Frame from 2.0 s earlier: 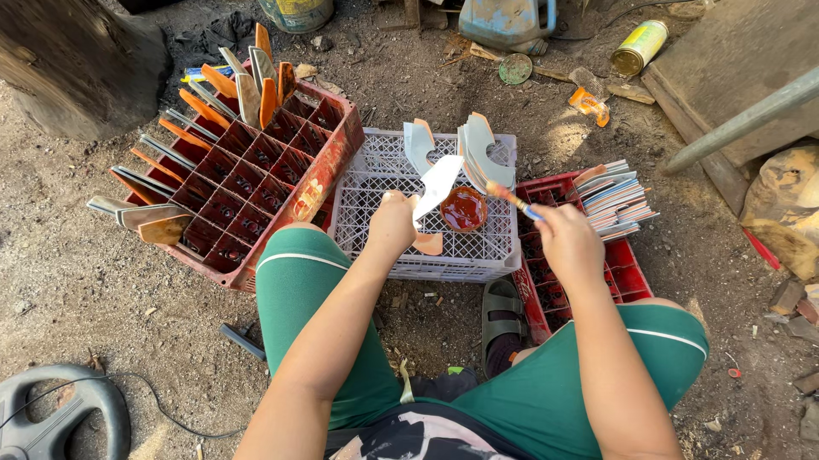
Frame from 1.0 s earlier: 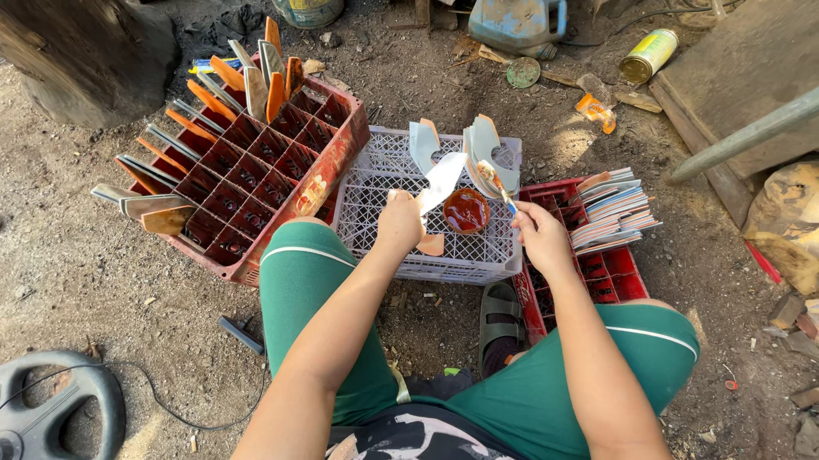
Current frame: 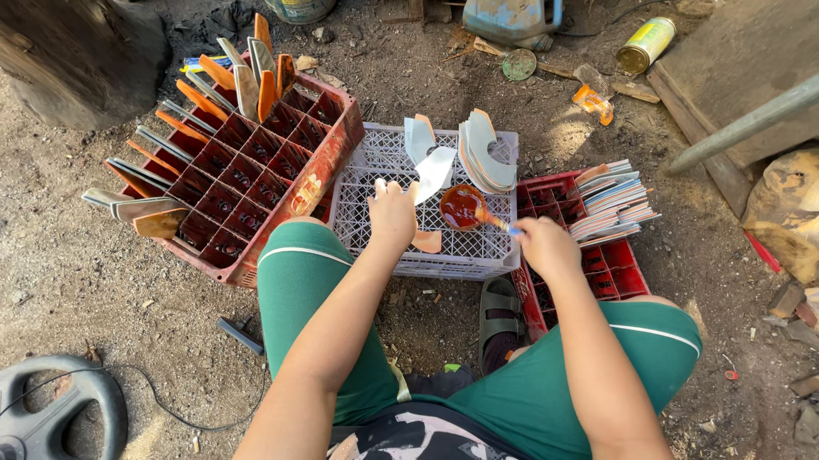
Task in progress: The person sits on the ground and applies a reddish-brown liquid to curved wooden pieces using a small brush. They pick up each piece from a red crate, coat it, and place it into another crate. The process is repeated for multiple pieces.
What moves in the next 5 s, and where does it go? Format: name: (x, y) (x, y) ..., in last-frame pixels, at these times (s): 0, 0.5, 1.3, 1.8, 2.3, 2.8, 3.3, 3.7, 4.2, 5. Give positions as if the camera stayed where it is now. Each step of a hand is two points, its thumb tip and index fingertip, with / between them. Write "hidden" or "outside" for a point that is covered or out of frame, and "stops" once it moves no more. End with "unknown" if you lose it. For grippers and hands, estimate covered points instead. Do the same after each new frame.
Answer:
small paintbrush with blue and white handle: (504, 226) (477, 213) (489, 201) (482, 206) (488, 199) (496, 228) (481, 208) (498, 196) (491, 198) (526, 196)
curved white wooden piece: (433, 174) (446, 182) (453, 187) (457, 196) (455, 188) (441, 180) (451, 178) (461, 194) (461, 195) (442, 176)
left hand: (406, 209)/(414, 186) (416, 217)/(419, 202) (419, 222)/(423, 212) (428, 226)/(427, 215) (421, 228)/(421, 215) (409, 220)/(412, 191) (418, 217)/(422, 198) (423, 227)/(429, 204) (423, 227)/(432, 202) (432, 194)/(441, 192)
right hand: (517, 229)/(516, 218) (490, 223)/(486, 209) (494, 222)/(489, 211) (490, 220)/(485, 208) (495, 219)/(491, 206) (512, 230)/(500, 225) (487, 223)/(485, 209) (500, 213)/(497, 202) (496, 214)/(492, 203) (536, 201)/(521, 194)

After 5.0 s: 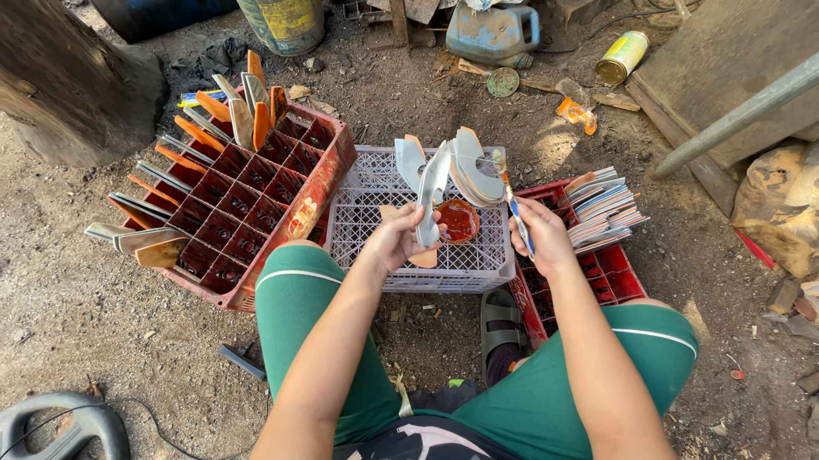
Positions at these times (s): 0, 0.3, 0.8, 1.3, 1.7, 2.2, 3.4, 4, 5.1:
small paintbrush with blue and white handle: (513, 204) (514, 197) (475, 208) (480, 213) (489, 205) (488, 206) (509, 194) (502, 200) (488, 225)
left hand: (422, 207)/(432, 204) (416, 210)/(435, 205) (419, 215)/(441, 216) (417, 214)/(439, 213) (409, 211)/(436, 212) (413, 214)/(441, 216) (414, 208)/(440, 213) (409, 205)/(434, 208) (437, 230)/(451, 205)
right hand: (523, 209)/(509, 203) (517, 210)/(515, 199) (484, 221)/(485, 208) (491, 219)/(493, 207) (493, 219)/(494, 208) (490, 220)/(491, 210) (512, 202)/(514, 187) (503, 213)/(505, 200) (464, 236)/(465, 240)

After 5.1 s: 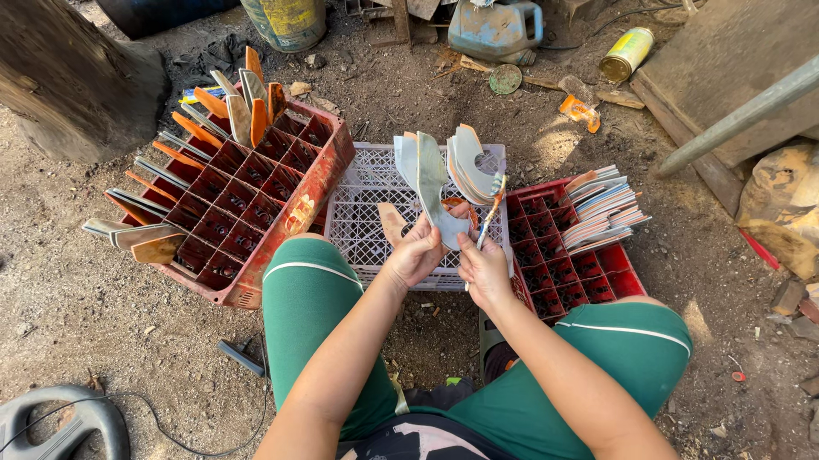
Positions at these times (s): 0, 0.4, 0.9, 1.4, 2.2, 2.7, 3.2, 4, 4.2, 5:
small paintbrush with blue and white handle: (486, 225) (519, 208) (510, 200) (495, 206) (462, 238) (480, 235) (483, 214) stops
curved white wooden piece: (429, 192) (451, 192) (465, 240) (441, 213) (443, 210) (433, 217) (441, 212) (447, 223) stops
left hand: (435, 229)/(449, 204) (437, 217)/(405, 181) (428, 248)/(449, 224) (404, 243)/(403, 233) (402, 236)/(405, 231) (394, 241)/(397, 237) (397, 237)/(399, 233) (409, 237)/(414, 232) (401, 237)/(404, 234) (396, 235)/(404, 233)
right hand: (462, 236)/(463, 240) (491, 218)/(494, 217) (497, 226)/(495, 225) (500, 219)/(496, 223) (474, 238)/(477, 240) (480, 237)/(495, 237) (479, 229)/(482, 224) (484, 226)/(489, 219) (486, 226)/(490, 220) (487, 219)/(490, 213)

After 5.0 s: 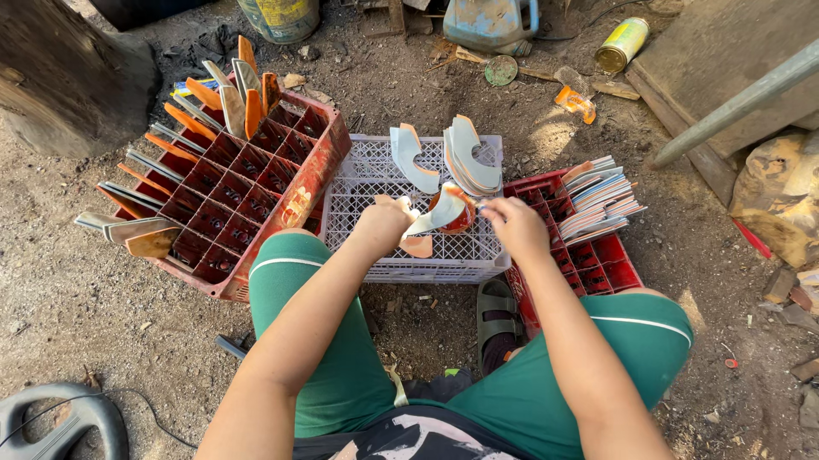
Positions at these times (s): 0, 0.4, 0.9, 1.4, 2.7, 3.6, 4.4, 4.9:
small paintbrush with blue and white handle: (479, 204) (491, 207) (464, 228) (495, 202) (462, 221) (468, 224) (474, 207) (469, 223)
curved white wooden piece: (442, 213) (439, 221) (436, 203) (435, 200) (429, 217) stops
left hand: (395, 227)/(404, 225) (399, 225)/(402, 225) (397, 225)/(402, 221) (410, 235)/(407, 224) (415, 223)/(439, 223) (410, 220)/(430, 215) (417, 226)/(441, 221) (414, 224)/(437, 218)
right hand: (487, 211)/(490, 205) (495, 221)/(496, 214) (475, 232)/(474, 224) (496, 213)/(499, 208) (470, 224)/(472, 221) (478, 228)/(477, 231) (471, 220)/(470, 220) (482, 215)/(476, 225)

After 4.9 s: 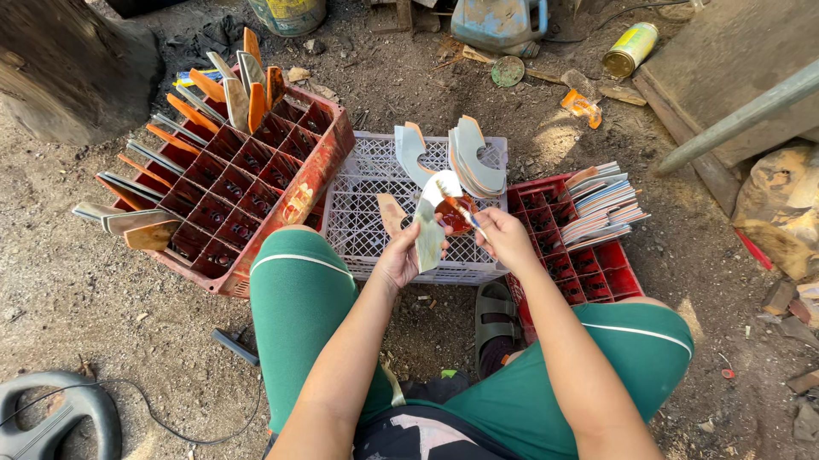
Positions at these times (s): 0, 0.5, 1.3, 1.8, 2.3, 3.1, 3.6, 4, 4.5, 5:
small paintbrush with blue and white handle: (471, 221) (487, 205) (488, 206) (473, 217) (473, 213) (471, 218) (471, 216) (485, 207) (464, 220) (492, 206)
right hand: (484, 214)/(478, 224) (498, 207)/(496, 213) (484, 214)/(489, 217) (479, 221)/(492, 221) (477, 221)/(486, 217) (480, 224)/(485, 223) (477, 224)/(481, 221) (486, 218)/(490, 215) (478, 219)/(482, 216) (491, 215)/(493, 216)

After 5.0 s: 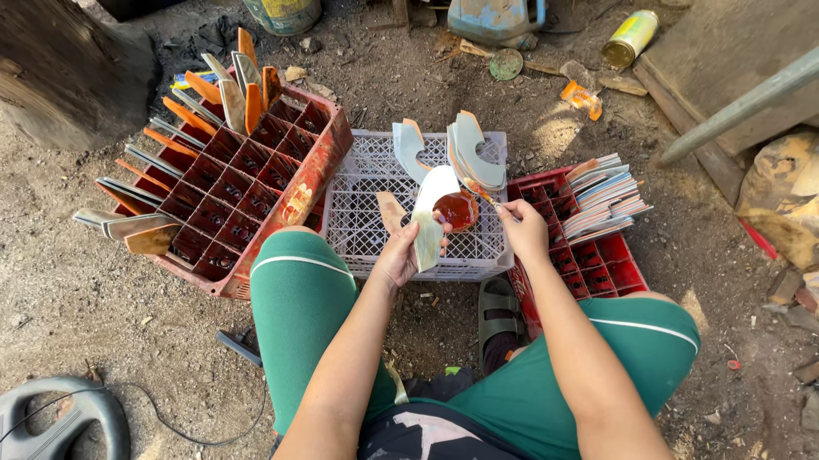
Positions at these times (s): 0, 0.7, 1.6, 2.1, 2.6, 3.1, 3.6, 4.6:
small paintbrush with blue and white handle: (494, 202) (495, 200) (468, 231) (467, 236) (458, 229) (471, 228) (462, 231) (476, 218)
curved white wooden piece: (426, 208) (413, 208) (414, 214) (415, 213) (415, 213) (409, 209) (396, 205) (191, 137)
left hand: (416, 220)/(438, 216) (394, 220)/(426, 212) (400, 218)/(426, 216) (399, 219)/(423, 215) (402, 220)/(425, 216) (395, 218)/(418, 212) (383, 209)/(403, 198) (146, 138)/(156, 110)
right hand: (493, 211)/(495, 211) (498, 205)/(503, 204) (472, 235)/(472, 227) (472, 241)/(471, 234) (466, 233)/(465, 227) (477, 233)/(475, 227) (468, 240)/(467, 233) (483, 217)/(484, 204)

